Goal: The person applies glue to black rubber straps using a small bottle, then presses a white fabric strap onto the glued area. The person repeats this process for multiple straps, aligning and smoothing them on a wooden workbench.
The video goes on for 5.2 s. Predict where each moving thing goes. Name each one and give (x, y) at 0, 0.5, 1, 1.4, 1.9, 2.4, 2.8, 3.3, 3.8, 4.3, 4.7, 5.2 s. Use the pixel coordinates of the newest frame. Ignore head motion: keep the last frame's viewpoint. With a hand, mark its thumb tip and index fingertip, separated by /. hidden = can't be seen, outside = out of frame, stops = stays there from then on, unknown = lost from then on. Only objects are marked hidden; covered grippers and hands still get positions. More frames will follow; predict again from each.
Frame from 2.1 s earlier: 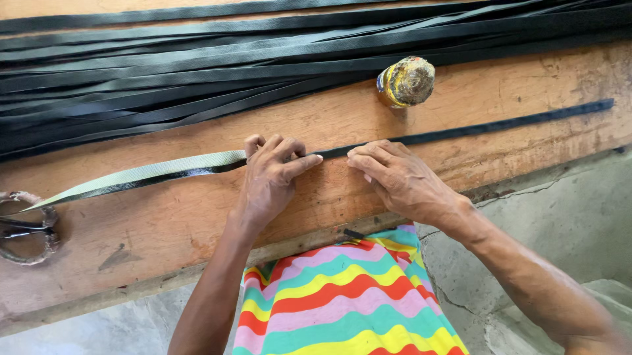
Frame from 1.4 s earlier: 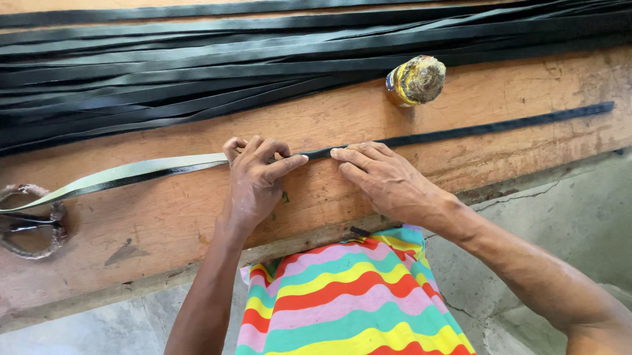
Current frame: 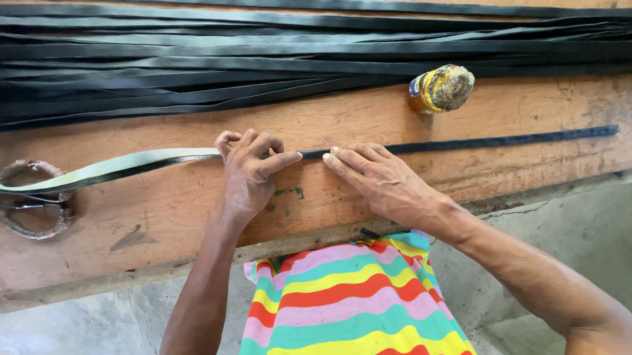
black strap with white fabric backing: (312, 154) (308, 155) (293, 155) (303, 154) (278, 158) (283, 156) (362, 151) (354, 155) (349, 154) (330, 155) (323, 156) (307, 155)
left hand: (271, 165)/(299, 160) (273, 169)/(300, 159) (254, 171)/(281, 160) (254, 176)/(281, 162) (236, 173)/(263, 162) (241, 170)/(266, 158) (329, 168)/(352, 152) (306, 169)/(339, 160) (300, 175)/(332, 160) (290, 173)/(321, 158) (281, 175)/(309, 162) (283, 175)/(306, 160)
right hand: (363, 184)/(328, 157) (344, 190)/(323, 161) (344, 188)/(305, 157) (338, 184)/(298, 156) (321, 189)/(298, 168) (313, 192)/(281, 159) (383, 189)/(365, 172) (386, 188)/(373, 170) (381, 183)/(365, 161) (364, 189)/(347, 171) (367, 187)/(345, 169) (345, 190)/(318, 160)

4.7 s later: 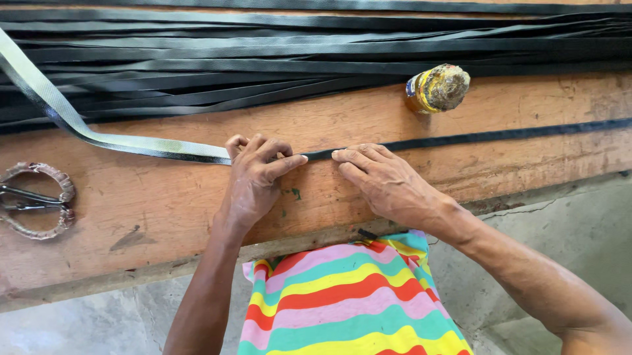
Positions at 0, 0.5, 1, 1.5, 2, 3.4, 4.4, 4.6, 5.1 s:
black strap with white fabric backing: (319, 155) (303, 154) (299, 158) (283, 160) (275, 161) (356, 152) (329, 156) (326, 156) (313, 161)
left hand: (277, 175)/(305, 161) (279, 175)/(302, 159) (260, 177)/(283, 165) (248, 180)/(272, 164) (230, 181)/(256, 167) (308, 171)/(340, 161) (290, 183)/(315, 163) (290, 179)/(316, 163) (275, 176)/(300, 166)
right hand: (364, 186)/(342, 168) (341, 189)/(314, 160) (340, 188)/(319, 166) (322, 190)/(305, 174) (325, 189)/(297, 168) (388, 179)/(374, 160) (366, 186)/(349, 167) (362, 186)/(338, 165) (353, 190)/(336, 173)

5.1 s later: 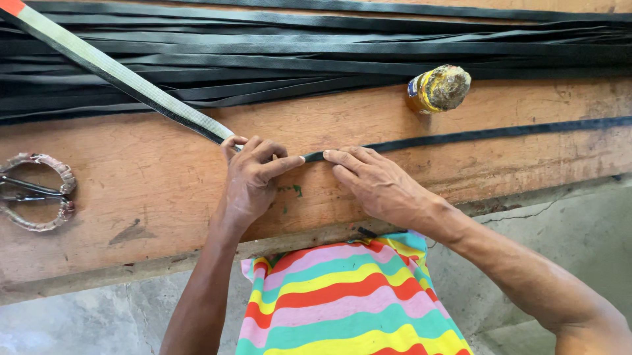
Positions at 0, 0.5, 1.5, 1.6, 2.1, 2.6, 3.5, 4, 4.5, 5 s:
black strap with white fabric backing: (315, 157) (313, 158) (293, 159) (289, 160) (269, 160) (267, 163) (425, 149) (432, 150) (412, 150) (412, 151)
left hand: (277, 172)/(303, 161) (277, 181)/(299, 164) (248, 178)/(275, 165) (247, 179)/(275, 165) (226, 178)/(253, 168) (225, 182)/(249, 171) (322, 167)/(353, 161) (322, 173)/(351, 163) (298, 174)/(326, 163) (301, 173)/(326, 163)
right hand: (354, 188)/(337, 170) (353, 187)/(331, 166) (340, 187)/(315, 169) (339, 191)/(305, 162) (310, 192)/(295, 174) (315, 191)/(292, 173) (391, 178)/(375, 154) (390, 185)/(375, 157) (379, 190)/(365, 173) (371, 187)/(356, 167)

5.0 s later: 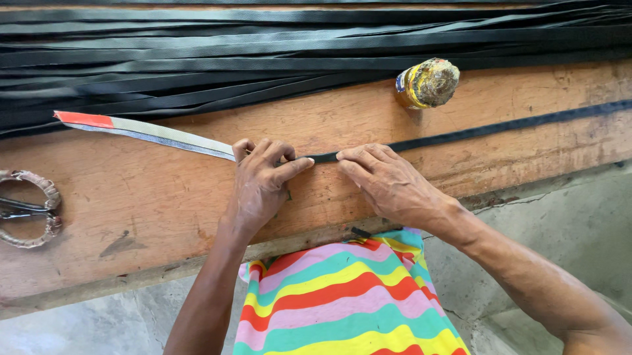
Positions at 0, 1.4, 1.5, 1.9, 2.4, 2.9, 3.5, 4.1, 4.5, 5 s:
black strap with white fabric backing: (398, 147) (366, 150) (367, 150) (360, 154) (347, 151) (345, 153) (331, 155) (376, 143) (412, 139) (411, 141)
left hand: (287, 174)/(311, 164) (252, 183)/(273, 167) (255, 183)/(273, 168) (256, 189)/(273, 172) (229, 181)/(249, 171) (237, 182)/(249, 172) (208, 185)/(229, 175) (266, 181)/(287, 166) (302, 166)/(333, 155) (292, 171)/(321, 161)
right hand: (359, 185)/(341, 166) (330, 191)/(317, 174) (330, 191)/(315, 172) (325, 195)/(291, 167) (318, 194)/(285, 175) (298, 195)/(271, 168) (283, 197)/(266, 182) (324, 188)/(296, 162) (368, 177)/(350, 159) (367, 177)/(350, 159)

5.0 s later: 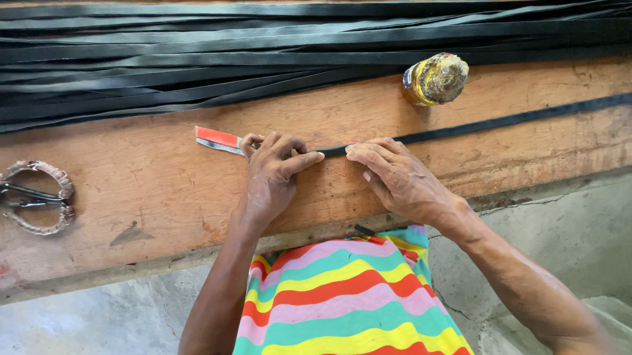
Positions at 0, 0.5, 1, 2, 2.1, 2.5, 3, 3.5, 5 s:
black strap with white fabric backing: (413, 138) (410, 137) (405, 136) (395, 136) (395, 135) (390, 136) (396, 141) (412, 135) (409, 135)
left hand: (292, 167)/(321, 157) (285, 169)/(312, 154) (280, 170)/(303, 159) (262, 178)/(280, 163) (261, 180)/(280, 161) (241, 176)/(262, 165) (249, 177)/(267, 165) (261, 174)/(285, 162) (244, 179)/(263, 166)
right hand: (367, 174)/(349, 155) (356, 184)/(336, 166) (350, 183)/(326, 162) (329, 185)/(304, 158) (330, 187)/(299, 158) (329, 194)/(301, 171) (315, 188)/(278, 161) (339, 183)/(316, 159) (300, 190)/(275, 164)

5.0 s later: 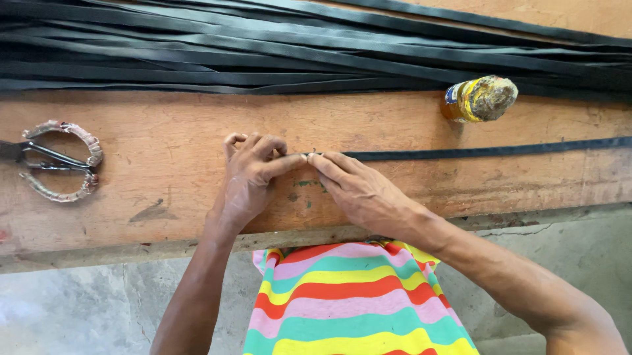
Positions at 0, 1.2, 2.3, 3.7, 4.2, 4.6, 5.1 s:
black strap with white fabric backing: (454, 153) (450, 153) (434, 153) (434, 153) (449, 156) (443, 163) (494, 165)
small bottle with yellow label: (480, 100) (480, 100) (460, 105) (241, 151) (313, 176) (485, 163) (402, 185)
left hand: (279, 173)/(302, 163) (287, 156)/(282, 150) (383, 205)/(383, 165) (382, 224)/(389, 206) (290, 177)/(280, 172) (287, 175)/(279, 173) (280, 175)/(268, 177)
right hand: (335, 191)/(316, 162) (330, 189)/(301, 156) (418, 118)/(470, 79) (245, 186)/(228, 129) (302, 192)/(316, 148) (450, 176)/(493, 142) (384, 203)/(395, 164)

